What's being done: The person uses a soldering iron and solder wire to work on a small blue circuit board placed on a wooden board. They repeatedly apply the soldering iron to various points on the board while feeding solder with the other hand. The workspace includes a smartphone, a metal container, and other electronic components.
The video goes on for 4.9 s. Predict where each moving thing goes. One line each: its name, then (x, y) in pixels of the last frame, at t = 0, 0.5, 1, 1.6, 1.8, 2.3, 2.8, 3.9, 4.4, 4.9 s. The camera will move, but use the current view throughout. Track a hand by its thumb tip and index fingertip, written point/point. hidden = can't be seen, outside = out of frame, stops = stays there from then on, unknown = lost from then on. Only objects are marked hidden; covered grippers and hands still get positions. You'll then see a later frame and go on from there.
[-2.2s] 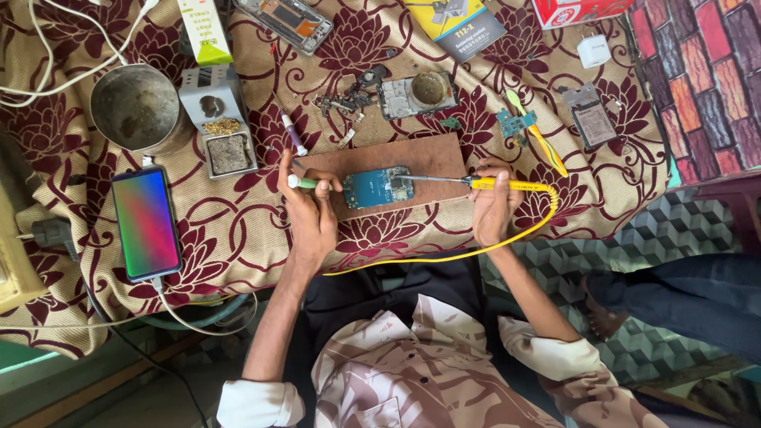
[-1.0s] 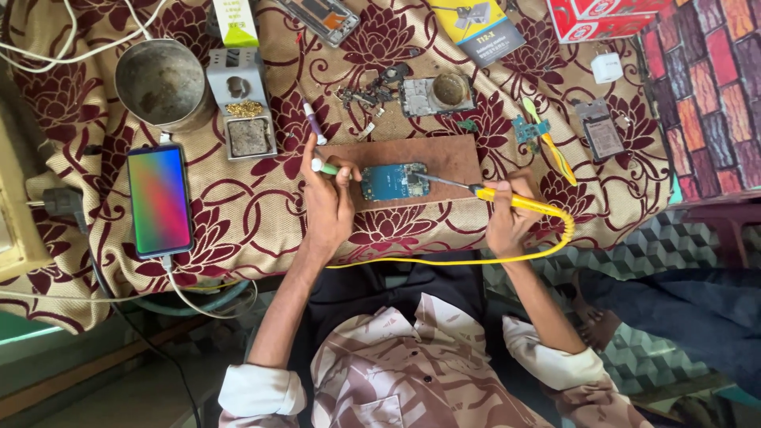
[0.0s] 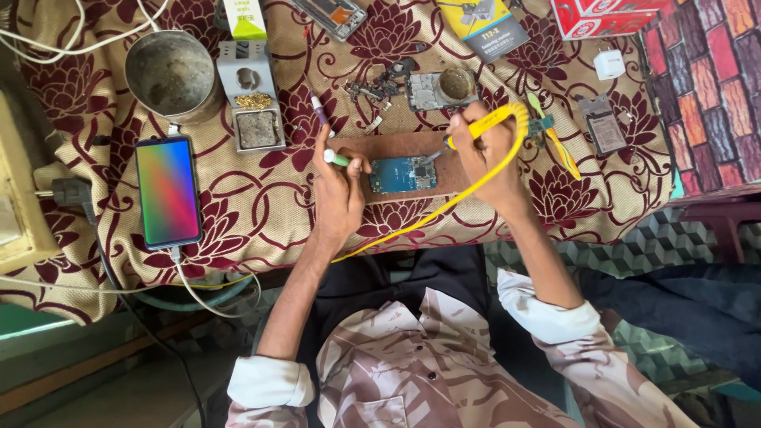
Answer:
yellow soldering iron: (468, 133) (475, 164) (475, 200) (474, 213) (480, 215) (463, 227) (468, 226) (463, 225) (462, 222) (469, 241)
green screwdriver with white cap: (341, 160) (346, 158) (340, 151) (340, 150) (342, 150) (345, 147) (341, 147) (334, 148) (337, 146) (343, 149)
right hand: (455, 119)/(462, 137) (462, 162)/(471, 157) (469, 204)/(475, 188) (469, 224)/(468, 203) (472, 227)/(475, 206) (456, 237)/(455, 214) (464, 237)/(463, 213) (460, 235)/(456, 211) (457, 236)/(454, 213) (463, 251)/(457, 231)

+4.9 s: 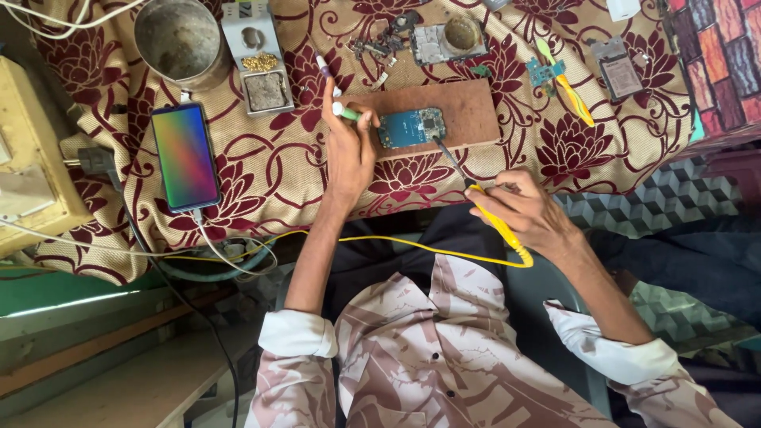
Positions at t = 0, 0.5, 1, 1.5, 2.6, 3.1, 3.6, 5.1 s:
yellow soldering iron: (482, 200) (531, 152) (543, 116) (523, 71) (533, 143) (513, 150) (512, 158) (509, 155)
green screwdriver with white cap: (351, 114) (344, 116) (339, 119) (337, 128) (333, 134) (337, 136) (333, 142) (331, 141)
left hand: (364, 111)/(329, 80) (357, 114)/(326, 82) (352, 118)/(320, 85) (348, 127)/(319, 96) (346, 134)/(319, 105) (351, 134)/(325, 108) (348, 140)/(326, 116) (346, 139)/(323, 116)
right hand: (476, 211)/(469, 190) (562, 148)/(534, 152) (565, 119)/(546, 107) (530, 70)/(517, 58) (560, 140)/(537, 140) (536, 144)/(516, 142) (534, 153)/(516, 150) (531, 148)/(512, 150)

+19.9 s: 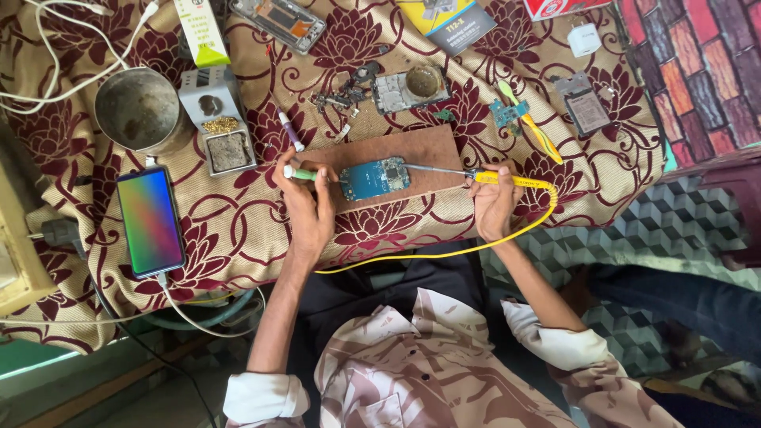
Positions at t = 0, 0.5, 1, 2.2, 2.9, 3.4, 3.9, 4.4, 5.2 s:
yellow soldering iron: (485, 176) (486, 156) (476, 171) (467, 109) (396, 113) (422, 96) (423, 103) (498, 99) (464, 104)
green screwdriver with white cap: (303, 174) (304, 156) (306, 147) (301, 159) (283, 143) (291, 122) (292, 128) (298, 155) (305, 161)
left hand: (319, 171)/(294, 149) (320, 153)/(297, 131) (320, 143)/(298, 120) (320, 157)/(296, 135) (301, 136)/(277, 114) (311, 109)/(279, 80) (307, 114)/(281, 85) (309, 154)/(288, 128) (316, 158)/(302, 137)
right hand: (505, 167)/(488, 169) (510, 144)/(485, 147) (493, 160)/(475, 157) (456, 105)/(460, 91) (382, 115)/(386, 88) (398, 89)/(399, 70) (401, 90)/(405, 56) (510, 92)/(499, 81) (462, 89)/(457, 83)

